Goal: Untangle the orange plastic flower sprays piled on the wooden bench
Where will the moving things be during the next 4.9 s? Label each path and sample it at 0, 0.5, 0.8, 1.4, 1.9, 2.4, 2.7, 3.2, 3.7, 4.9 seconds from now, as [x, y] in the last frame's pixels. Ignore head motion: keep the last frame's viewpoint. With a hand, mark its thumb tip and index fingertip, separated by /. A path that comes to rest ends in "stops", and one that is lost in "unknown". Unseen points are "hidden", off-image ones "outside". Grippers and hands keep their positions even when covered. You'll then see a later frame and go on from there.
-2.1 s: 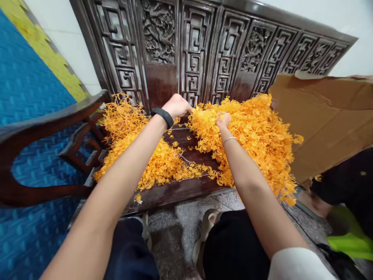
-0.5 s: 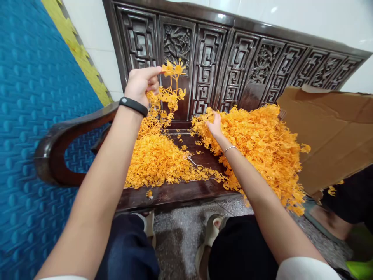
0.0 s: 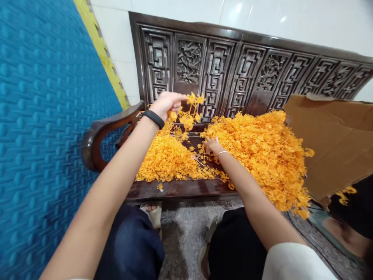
orange plastic flower spray: [186, 116] [173, 159] [176, 172] [161, 186] [165, 183] [167, 219] [167, 210] [149, 213] [142, 220] [135, 220]
thin white string: [199, 161] [199, 161] [199, 161] [199, 161] [202, 150] [186, 152] [183, 173] [167, 170] [164, 172] [151, 177]
left hand: [185, 99]/[184, 102] [180, 144]/[173, 145] [178, 147]/[176, 149] [172, 165]/[169, 166] [171, 167]/[172, 164] [177, 160]/[170, 145] [181, 172]/[180, 167] [160, 174]/[164, 177] [159, 180]/[161, 182] [155, 176]/[154, 181]
right hand: [209, 154]/[203, 143] [202, 145]/[198, 140] [194, 144]/[193, 141] [199, 156]/[200, 157] [202, 147]/[203, 149] [192, 144]/[196, 146] [182, 173]/[187, 166] [170, 171]/[173, 161] [164, 164]/[169, 158] [149, 174]/[155, 173]

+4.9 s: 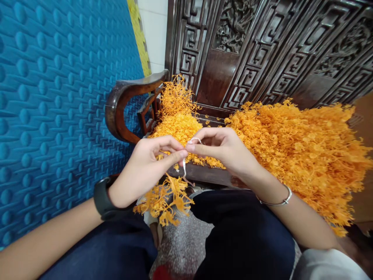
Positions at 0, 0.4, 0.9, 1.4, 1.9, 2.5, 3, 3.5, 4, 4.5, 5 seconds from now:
orange plastic flower spray: [166, 198] [165, 197] [162, 193] [157, 185] [151, 182] [144, 180] [137, 180] [157, 182] [161, 184] stops
thin white string: [186, 154] [187, 145] [183, 145] [181, 144] [184, 136] [186, 138] [183, 137] [175, 174] [192, 162] [232, 151] [232, 157]
left hand: [191, 153]/[188, 158] [185, 149]/[183, 153] [182, 147]/[178, 153] [171, 149]/[170, 151] [160, 146]/[159, 149] [152, 146]/[149, 147] [147, 144]/[144, 146] [172, 150]/[170, 155] [180, 153]/[177, 153] [177, 155]/[173, 154] [177, 146]/[169, 155]
right hand: [189, 150]/[191, 150] [189, 146]/[192, 148] [189, 143]/[193, 148] [200, 134]/[202, 136] [212, 124]/[217, 124] [225, 124]/[230, 123] [228, 126]/[232, 126] [173, 155]/[168, 147] [199, 145]/[203, 149] [236, 141]/[232, 140] [223, 141]/[227, 142]

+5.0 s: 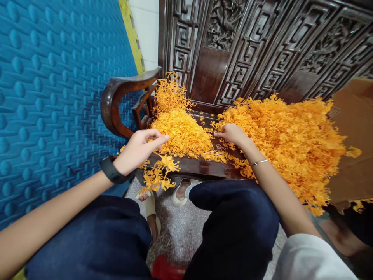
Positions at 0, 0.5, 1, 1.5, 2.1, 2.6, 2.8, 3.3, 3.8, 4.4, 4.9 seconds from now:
orange plastic flower spray: [157, 172] [154, 172] [159, 162] [159, 174] [153, 170] [156, 174] [162, 167] [153, 164] [154, 156] [158, 167] [170, 160]
left hand: [169, 137]/[163, 147] [158, 129]/[159, 144] [161, 142]/[159, 134] [158, 150]/[158, 147] [168, 138]/[165, 146] [164, 138]/[163, 147] [153, 135]/[152, 142] [155, 137]/[153, 147] [164, 120]/[163, 128] [167, 139]/[168, 145] [160, 141]/[163, 139]
right hand: [215, 135]/[219, 136] [158, 165]/[157, 151] [154, 134]/[158, 136] [158, 156]/[162, 150] [170, 129]/[172, 127] [186, 103]/[184, 107] [175, 108]/[171, 119] [154, 132]/[157, 134] [164, 113]/[166, 115] [181, 106]/[184, 104] [159, 131]/[159, 130]

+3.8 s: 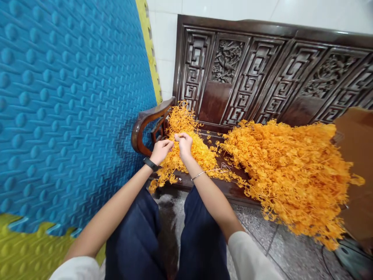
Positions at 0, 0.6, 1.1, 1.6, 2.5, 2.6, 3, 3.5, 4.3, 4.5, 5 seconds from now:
orange plastic flower spray: [165, 171] [167, 181] [177, 175] [168, 177] [160, 180] [159, 181] [165, 181] [167, 183] [160, 180] stops
left hand: [174, 143]/[173, 149] [176, 158]/[176, 163] [170, 159]/[173, 157] [167, 151]/[172, 161] [163, 159]/[164, 164] [163, 159]/[163, 164] [166, 154]/[165, 160] [170, 157]/[170, 166] [161, 153]/[165, 172] [153, 146]/[169, 164] [162, 152]/[162, 161]
right hand: [174, 136]/[176, 138] [189, 129]/[192, 127] [170, 152]/[170, 151] [166, 155]/[170, 153] [164, 156]/[166, 150] [164, 155]/[167, 147] [167, 148]/[172, 142] [191, 131]/[193, 130] [156, 158]/[159, 157] [160, 155]/[164, 154] [165, 148]/[167, 149]

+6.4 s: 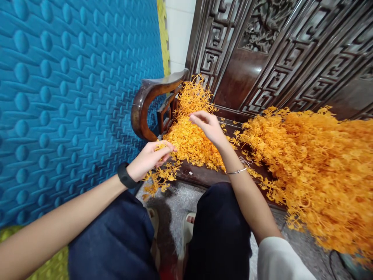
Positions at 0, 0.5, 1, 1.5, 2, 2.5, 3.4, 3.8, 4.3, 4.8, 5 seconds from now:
orange plastic flower spray: [161, 173] [159, 173] [156, 171] [159, 173] [165, 165] [164, 186] [162, 176] [156, 171] [156, 170] [142, 172] [143, 174]
left hand: [175, 149]/[175, 152] [173, 147]/[173, 152] [168, 150]/[170, 155] [186, 153]/[177, 155] [181, 144]/[181, 150] [190, 158]/[191, 168] [171, 139]/[176, 153] [159, 134]/[166, 150] [103, 120]/[115, 154] [29, 125]/[38, 179] [61, 154]/[54, 202]
right hand: [190, 119]/[189, 119] [173, 143]/[180, 142] [215, 113]/[217, 114] [186, 124]/[185, 128] [176, 134]/[181, 136] [211, 115]/[212, 116] [184, 143]/[180, 139] [180, 161]/[174, 163] [185, 156]/[178, 157] [182, 157]/[179, 158] [181, 156]/[179, 158]

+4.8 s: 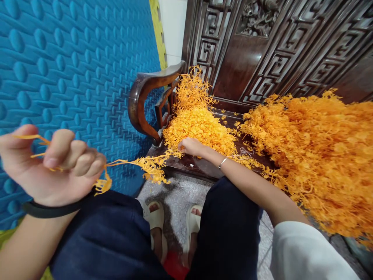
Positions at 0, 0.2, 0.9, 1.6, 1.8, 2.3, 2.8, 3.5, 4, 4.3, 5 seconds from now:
orange plastic flower spray: [143, 164] [144, 166] [145, 186] [135, 190] [137, 192] [150, 184] [159, 175] [146, 182] [163, 174] [165, 174] [161, 173]
left hand: [29, 116]/[43, 167] [58, 138]/[59, 186] [82, 203]/[75, 237] [150, 158]/[150, 156] [157, 155]/[151, 166] [165, 137]/[166, 165] [171, 147]/[172, 151] [171, 149]/[171, 157] [176, 144]/[175, 149] [170, 138]/[169, 142] [169, 139]/[168, 146]
right hand: [183, 151]/[180, 152] [182, 149]/[180, 152] [180, 149]/[178, 150] [179, 148]/[177, 147] [178, 146]/[177, 143] [159, 157]/[161, 152] [173, 139]/[175, 140] [205, 106]/[207, 108] [197, 110]/[198, 109] [165, 146]/[179, 158] [171, 133]/[173, 133]

